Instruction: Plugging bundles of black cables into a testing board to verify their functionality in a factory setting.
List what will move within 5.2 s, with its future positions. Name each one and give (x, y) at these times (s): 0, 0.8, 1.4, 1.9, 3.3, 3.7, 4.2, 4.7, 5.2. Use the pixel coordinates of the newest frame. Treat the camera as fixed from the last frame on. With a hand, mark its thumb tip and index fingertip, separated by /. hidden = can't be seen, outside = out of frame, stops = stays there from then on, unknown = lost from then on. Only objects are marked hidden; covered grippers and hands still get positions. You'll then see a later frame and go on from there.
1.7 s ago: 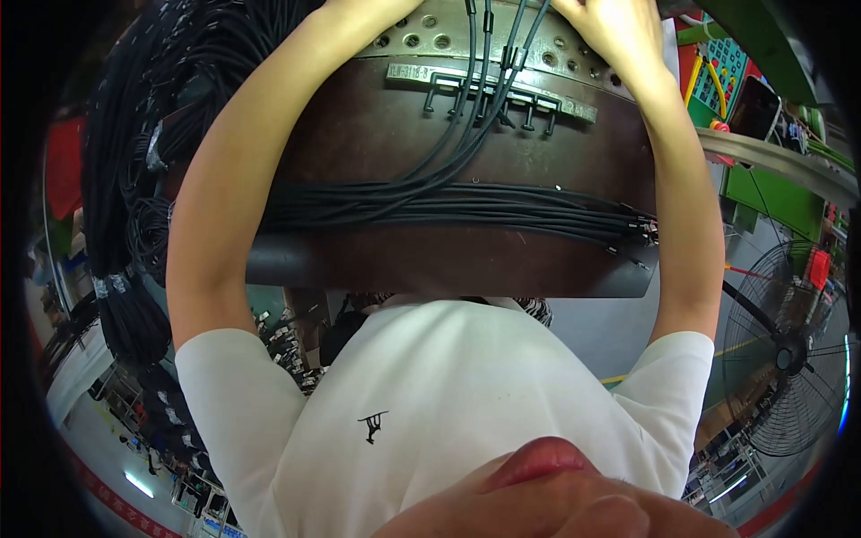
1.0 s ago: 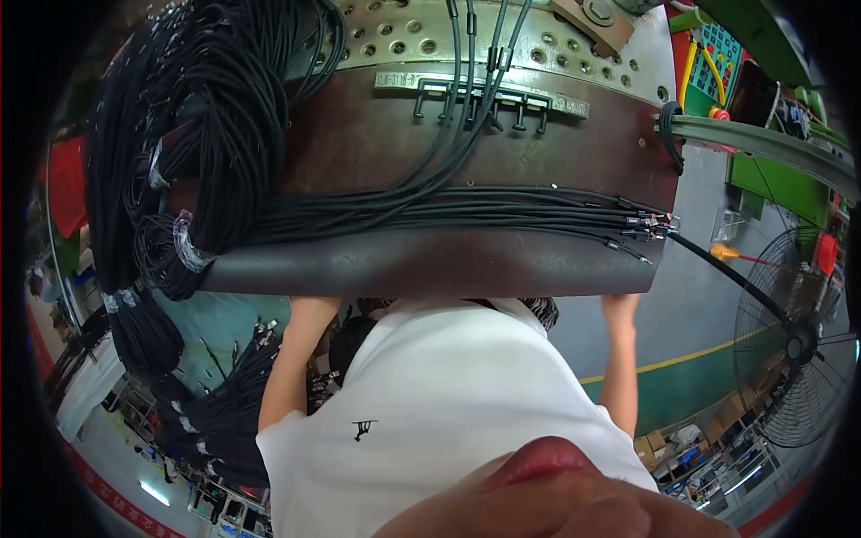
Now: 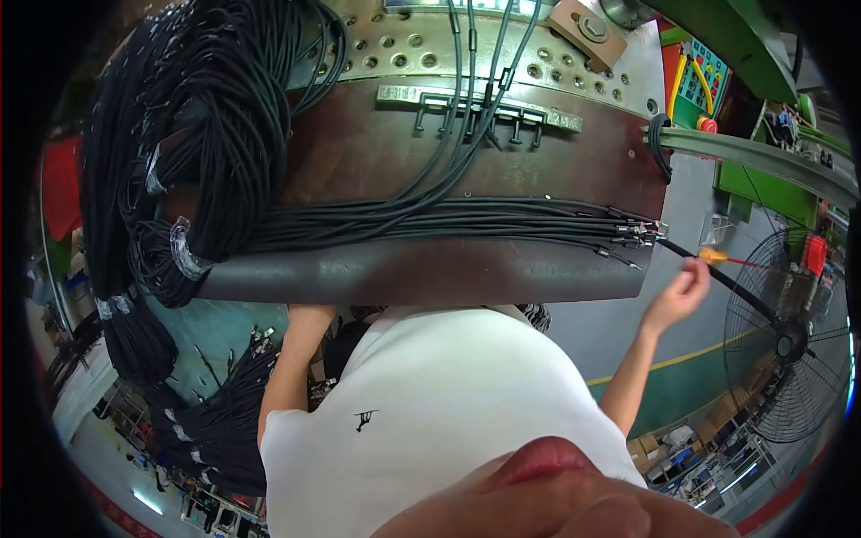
metal fixture bar with connector slots: (480, 104) (480, 104) (480, 104) (537, 140) (530, 183) (527, 181) (522, 176) (534, 177) (533, 167)
set of four black cables: hidden hidden hidden (416, 193) (483, 298) (472, 305) (464, 310) (482, 310) (494, 310)
left hand: (332, 279)/(331, 263) (332, 265)/(330, 253) (542, 312)/(573, 267) (405, 198)/(407, 178) (498, 212)/(520, 232) (483, 223)/(501, 254) (463, 224)/(491, 251) (502, 243)/(524, 277) (518, 237)/(532, 274)
right hand: (687, 272)/(696, 260) (572, 258)/(577, 251) (494, 138)/(508, 87) (583, 110)/(615, 94) (542, 215)/(537, 198) (519, 206)/(513, 201) (524, 176)/(521, 169) (533, 178)/(539, 172) (534, 179)/(539, 175)

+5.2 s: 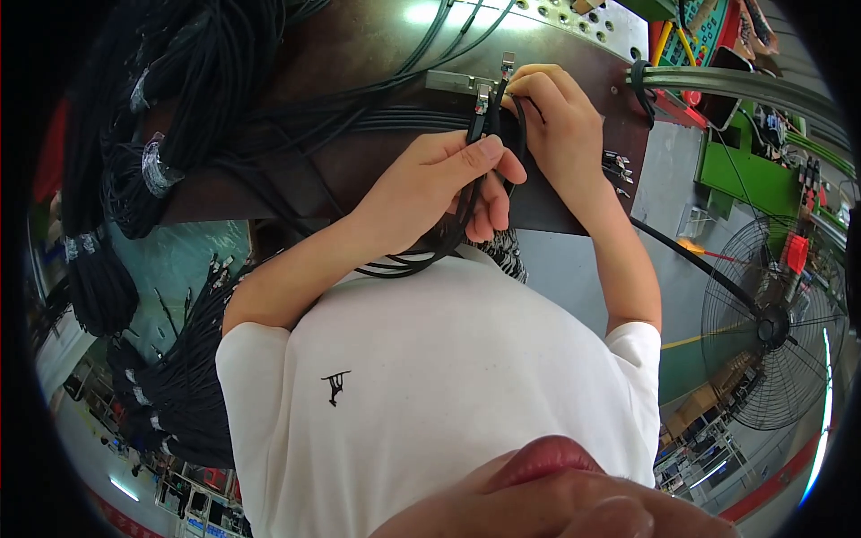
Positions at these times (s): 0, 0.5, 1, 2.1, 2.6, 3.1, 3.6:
set of four black cables: (410, 70) (410, 70) (410, 70) (410, 70) (410, 70) (465, 34) (329, 8)
set of four black cables: (468, 202) (489, 202) (487, 205) (504, 204) (435, 72) stops
left hand: (495, 134)/(510, 182) (482, 122)/(513, 123) (491, 128)/(512, 166) (440, 144)/(454, 101) (300, 247)/(279, 237) outside (307, 8)/(310, 33)
right hand: (512, 101)/(517, 94) (562, 115)/(548, 102) (565, 113)/(550, 98) (564, 117)/(576, 109) (586, 102)/(584, 80) outside outside

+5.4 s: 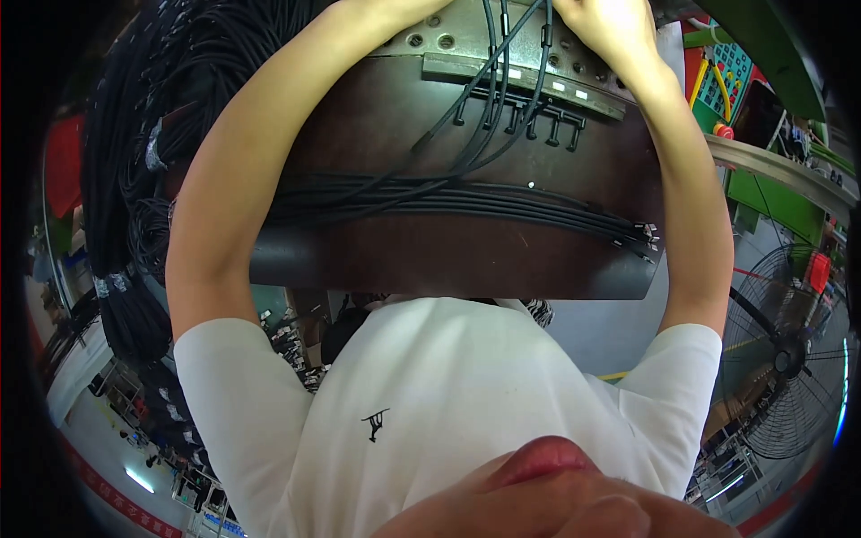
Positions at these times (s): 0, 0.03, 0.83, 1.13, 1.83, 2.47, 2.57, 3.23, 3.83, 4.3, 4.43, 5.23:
metal fixture bar with connector slots: (525, 82) (525, 82) (525, 82) (525, 82) (525, 82) (525, 82) (525, 82) (525, 82) (525, 82) (525, 82) (527, 74) (544, 160)
set of four black cables: hidden hidden hidden hidden hidden hidden hidden (543, 198) (645, 229) (504, 245) (486, 243) (499, 267)
left hand: outside outside outside (438, 13)/outside (330, 259)/(333, 244) (345, 268)/(340, 254) (390, 321)/(385, 297) (476, 188)/(484, 175) (632, 233)/(604, 234) (515, 221)/(530, 221) (495, 220)/(519, 222) (494, 237)/(510, 257)
right hand: outside outside outside (592, 3)/outside (586, 262)/(588, 255) (596, 273)/(602, 269) (563, 316)/(573, 302) (693, 205)/(702, 197) (652, 261)/(644, 241) (546, 195)/(527, 169) (550, 108)/(564, 79) (556, 164)/(558, 153)

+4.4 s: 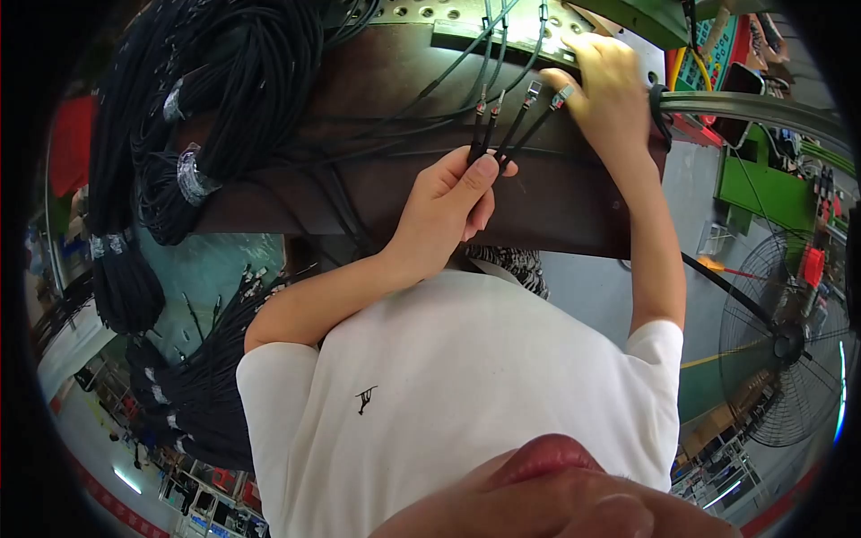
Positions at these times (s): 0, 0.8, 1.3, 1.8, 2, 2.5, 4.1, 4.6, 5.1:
metal fixture bar with connector slots: hidden hidden hidden hidden hidden hidden hidden outside (476, 30)
metal fixture bar with connector slots: (518, 43) (534, 110) (539, 114) (537, 112) (538, 112) (539, 113) (552, 118) stops
set of four black cables: (464, 91) (464, 91) (464, 91) (464, 91) (464, 91) (464, 91) (521, 67) (343, 33) hidden
set of four black cables: (484, 168) (497, 196) (483, 207) (504, 207) (499, 215) (526, 217) (551, 202) stops
left hand: (492, 157)/(514, 168) (490, 181)/(507, 203) (483, 170)/(502, 201) (512, 164)/(520, 197) (520, 164)/(528, 203) (543, 153)/(530, 163) outside/(580, 9) (323, 33)/(302, 77) (132, 50)/(161, 39)
right hand: (540, 73)/(551, 48) (547, 118)/(547, 103) (535, 119)/(521, 103) (556, 134)/(549, 112) (548, 140)/(534, 119) (582, 130)/(586, 119) outside (583, 25)/(582, 21) (534, 54)/(544, 37)

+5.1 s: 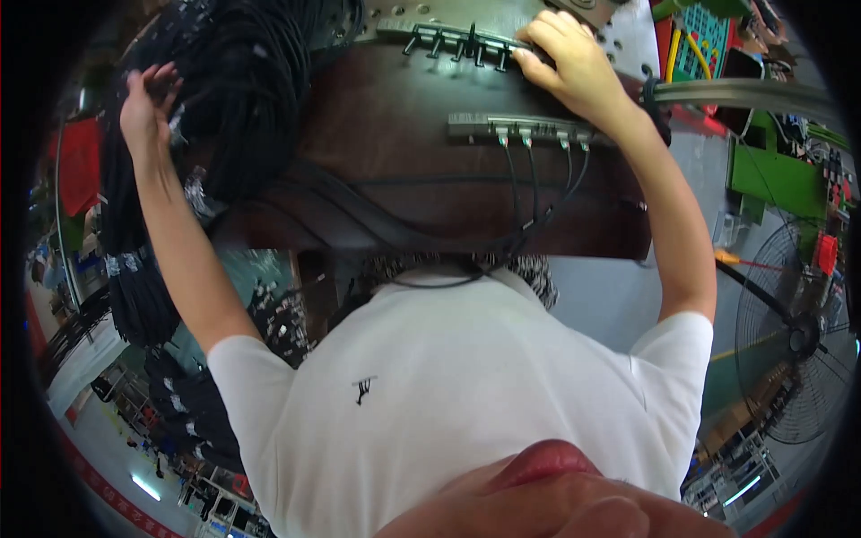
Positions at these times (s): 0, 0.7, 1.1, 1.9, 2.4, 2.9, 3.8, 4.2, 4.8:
metal fixture bar with connector slots: (460, 38) (483, 55) stops
set of four black cables: (529, 222) (438, 77) (434, 91) (382, 122) stops
left hand: (130, 80)/(157, 67) outside outside outside (365, 278)/(364, 270) (348, 229)/(346, 217) (455, 181)/(461, 122) (475, 137)/(459, 122) (200, 341)/(196, 334)
right hand: (521, 56)/(530, 37) outside outside outside (668, 237)/(683, 227) (591, 235)/(592, 228) (638, 197)/(644, 188) (587, 169)/(592, 157) (570, 34)/(576, 34)

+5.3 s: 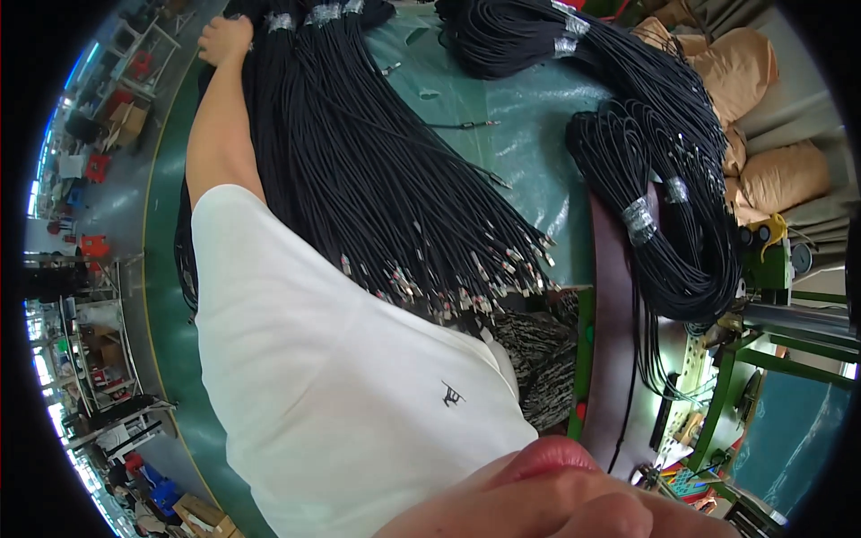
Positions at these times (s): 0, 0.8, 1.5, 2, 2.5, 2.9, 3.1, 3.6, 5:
large taped bundle of black cables: (215, 114) (203, 94) hidden hidden outside outside (652, 517) (663, 519) (682, 486)
left hand: (244, 15)/(215, 20) (189, 15)/(191, 16) unknown
right hand: (646, 488)/(663, 487) (632, 459)/(646, 459) (672, 382)/(686, 369) outside outside (654, 534)/(671, 527) (670, 489)/(690, 484) (655, 479)/(683, 475) (728, 499)/outside

